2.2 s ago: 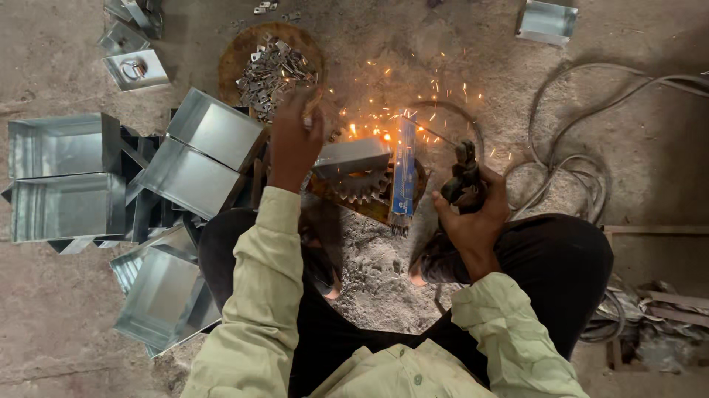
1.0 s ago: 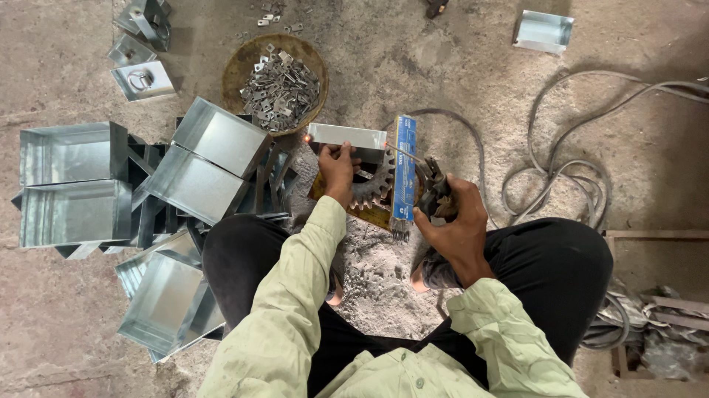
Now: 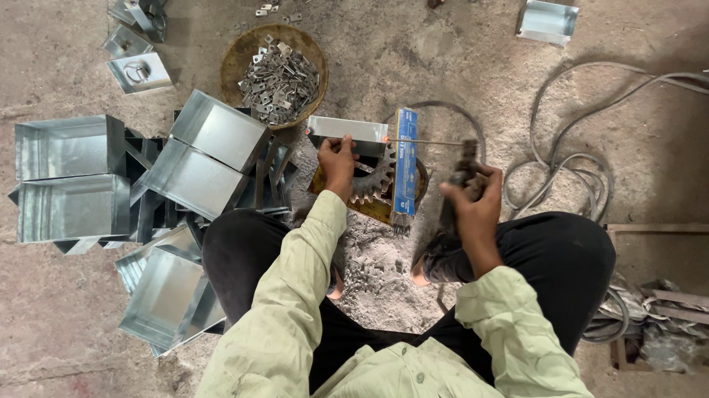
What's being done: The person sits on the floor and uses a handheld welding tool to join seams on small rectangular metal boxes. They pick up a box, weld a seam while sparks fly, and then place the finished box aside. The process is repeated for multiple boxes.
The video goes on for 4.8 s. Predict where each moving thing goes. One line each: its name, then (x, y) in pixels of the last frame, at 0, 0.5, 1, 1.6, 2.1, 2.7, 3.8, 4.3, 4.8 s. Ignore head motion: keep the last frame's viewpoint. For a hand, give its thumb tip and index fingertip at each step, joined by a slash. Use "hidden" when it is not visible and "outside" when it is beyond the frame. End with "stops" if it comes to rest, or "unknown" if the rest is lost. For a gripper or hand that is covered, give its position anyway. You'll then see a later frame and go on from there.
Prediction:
welding electrode holder with rod: (462, 179) (419, 195) (440, 183) (441, 182) (439, 181) (458, 175) (551, 174) (499, 171) (492, 171)
small rectangular metal box: (348, 134) (349, 135) (347, 133) (347, 133) (347, 131) (344, 131) outside outside outside
small rectangular metal box: (218, 129) (218, 129) (218, 129) (218, 129) (218, 129) (218, 129) (218, 129) (210, 120) (330, 78)
left hand: (348, 135)/(346, 142) (348, 136)/(345, 144) (347, 135)/(345, 142) (348, 135)/(345, 142) (348, 135)/(347, 141) (346, 135)/(344, 139) (369, 88)/(365, 63) (255, 105)/(236, 112) (330, 107)/(298, 80)
right hand: (447, 184)/(472, 171) (408, 211)/(427, 175) (423, 201)/(452, 167) (422, 199)/(453, 166) (424, 199)/(451, 166) (432, 191)/(465, 160) (521, 173)/(572, 170) (476, 174)/(521, 159) (470, 175)/(511, 162)

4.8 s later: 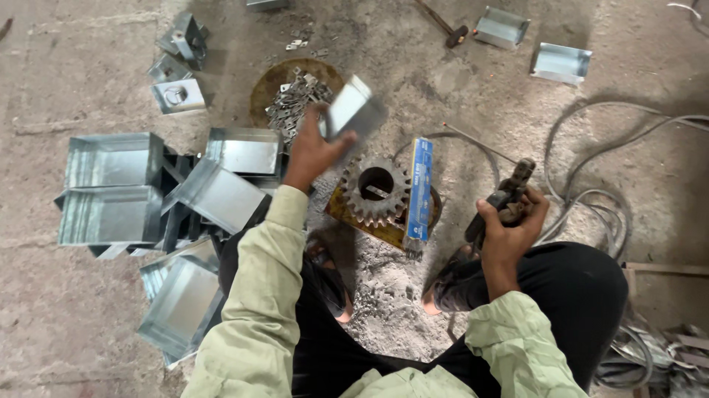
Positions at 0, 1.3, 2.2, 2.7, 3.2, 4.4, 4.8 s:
welding electrode holder with rod: (502, 199) (455, 201) (452, 202) (462, 199) (467, 200) (446, 212) (446, 212)
small rectangular metal box: (352, 113) (379, 180) (379, 180) (379, 180) (379, 159) (362, 166) (361, 164)
left hand: (351, 138)/(324, 113) (357, 151)/(355, 133) (357, 151)/(356, 136) (360, 152)/(356, 131) (381, 171)/(366, 161) (356, 163)/(361, 171) (359, 162)/(362, 168)
right hand: (481, 202)/(520, 191) (436, 219)/(465, 187) (435, 218)/(463, 186) (439, 215)/(472, 185) (444, 214)/(480, 188) (431, 232)/(455, 196) (430, 230)/(455, 197)

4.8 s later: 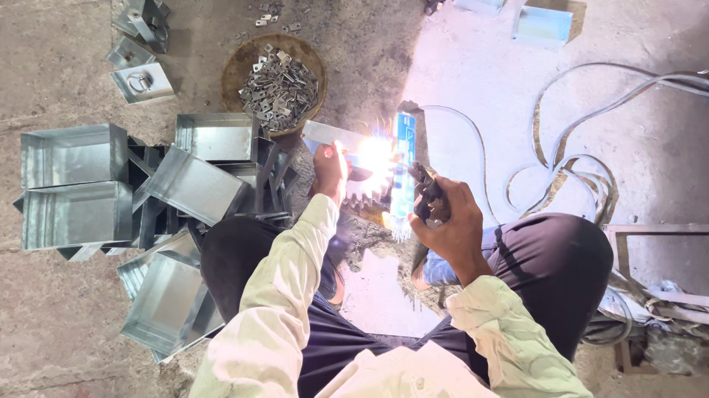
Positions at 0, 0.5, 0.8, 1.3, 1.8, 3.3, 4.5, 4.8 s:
welding electrode holder with rod: (428, 196) (434, 188) (453, 184) (455, 184) (454, 185) (431, 192) (453, 186) (442, 186)
small rectangular metal box: (338, 145) (335, 145) (335, 150) (311, 153) (343, 172) (343, 165) (354, 129) (343, 141)
left hand: (336, 143)/(340, 149) (333, 142)/(334, 147) (331, 141)/(337, 147) (331, 165)/(337, 160) (362, 151)/(358, 151) (303, 107)/(306, 98) (352, 134)/(344, 134) (338, 142)/(336, 139)
right hand: (412, 215)/(436, 179) (416, 206)/(445, 176) (429, 199)/(464, 170) (431, 197)/(466, 170) (428, 199)/(464, 171) (415, 207)/(440, 175) (430, 198)/(465, 171) (423, 204)/(456, 172)

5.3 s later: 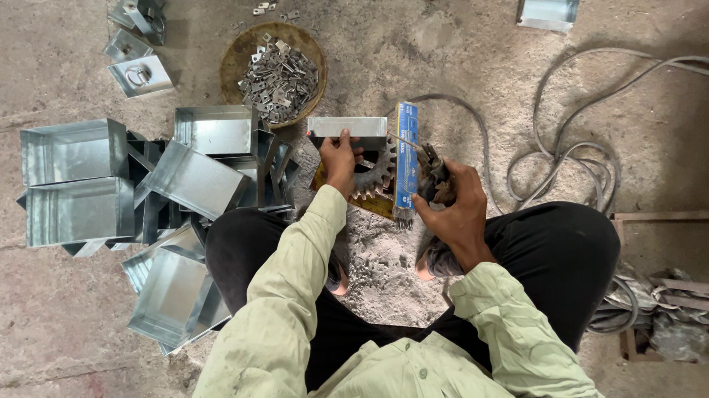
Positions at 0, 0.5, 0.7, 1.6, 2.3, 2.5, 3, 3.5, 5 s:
welding electrode holder with rod: (432, 177) (434, 176) (435, 176) (495, 161) (569, 172) (557, 172) (496, 156) (490, 158) (445, 166)
small rectangular metal box: (347, 132) (346, 132) (347, 130) (343, 131) (467, 17) outside stops
small rectangular metal box: (196, 180) (196, 180) (196, 180) (196, 180) (196, 180) (196, 180) (187, 170) (293, 80) (355, 142)
left hand: (345, 130)/(348, 136) (347, 130)/(349, 137) (357, 138)/(353, 140) (339, 131)/(342, 135) (386, 91)/(385, 74) (280, 106)/(273, 95) (217, 149)/(175, 131) (306, 99)/(290, 82) (305, 87)/(302, 78)
right hand: (416, 196)/(444, 161) (416, 196)/(444, 159) (418, 194)/(443, 159) (466, 167)/(514, 145) (560, 162)/(605, 160) (543, 164)/(584, 160) (479, 156)/(517, 142) (471, 159)/(507, 145) (426, 183)/(457, 153)

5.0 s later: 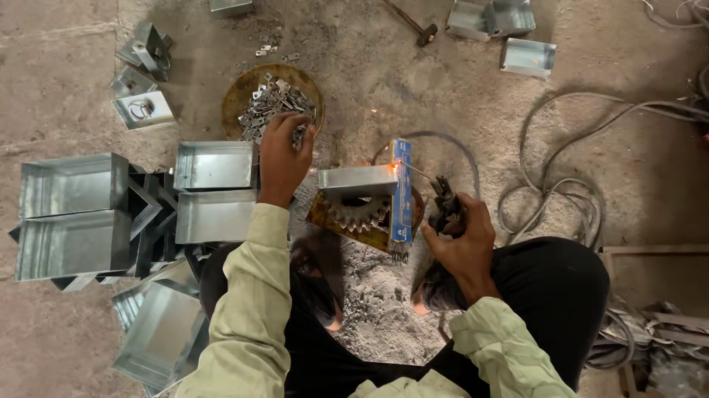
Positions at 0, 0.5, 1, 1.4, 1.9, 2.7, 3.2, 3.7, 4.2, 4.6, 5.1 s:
welding electrode holder with rod: (445, 208) (438, 208) (439, 210) (464, 206) (464, 210) (435, 214) stops
small rectangular metal box: (357, 182) (357, 182) (357, 182) (357, 182) (363, 165) (347, 167) stops
left hand: (310, 130)/(307, 121) (312, 131)/(311, 125) (314, 131)/(313, 124) (313, 127)/(305, 116) (365, 175)/(357, 157) (346, 166)/(349, 172) (349, 168)/(352, 175) (355, 176)/(360, 183) (346, 169)/(349, 173) stops
right hand: (427, 224)/(457, 196) (423, 228)/(451, 194) (423, 227)/(449, 197) (437, 219)/(474, 192) (437, 219)/(475, 195) (417, 229)/(448, 199) (414, 231)/(441, 199) stops

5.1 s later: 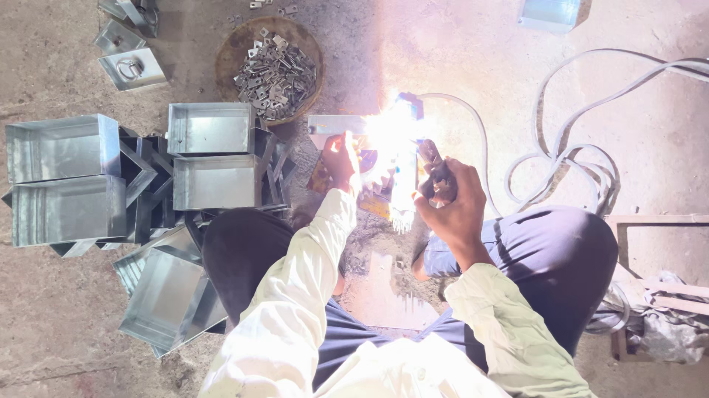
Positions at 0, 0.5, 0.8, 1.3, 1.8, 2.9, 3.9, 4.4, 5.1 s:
welding electrode holder with rod: (435, 175) (444, 169) (447, 171) (451, 173) (436, 175) (433, 176) (447, 169) (424, 178) (423, 176)
small rectangular metal box: (346, 129) (342, 129) (343, 147) (342, 141) (355, 155) (349, 155) (335, 120) (335, 127) (336, 126)
left hand: (347, 131)/(348, 135) (343, 131)/(343, 131) (342, 134)/(346, 131) (350, 153)/(358, 141) (357, 140)/(358, 118) (310, 95)/(312, 89) (333, 118)/(330, 113) (332, 129)/(339, 133) (336, 129)/(343, 133)
right hand: (415, 192)/(443, 160) (421, 185)/(454, 156) (424, 188)/(459, 158) (426, 187)/(462, 159) (417, 191)/(450, 159) (416, 190)/(442, 159) (424, 185)/(460, 155) (406, 197)/(435, 162) (405, 194)/(429, 160)

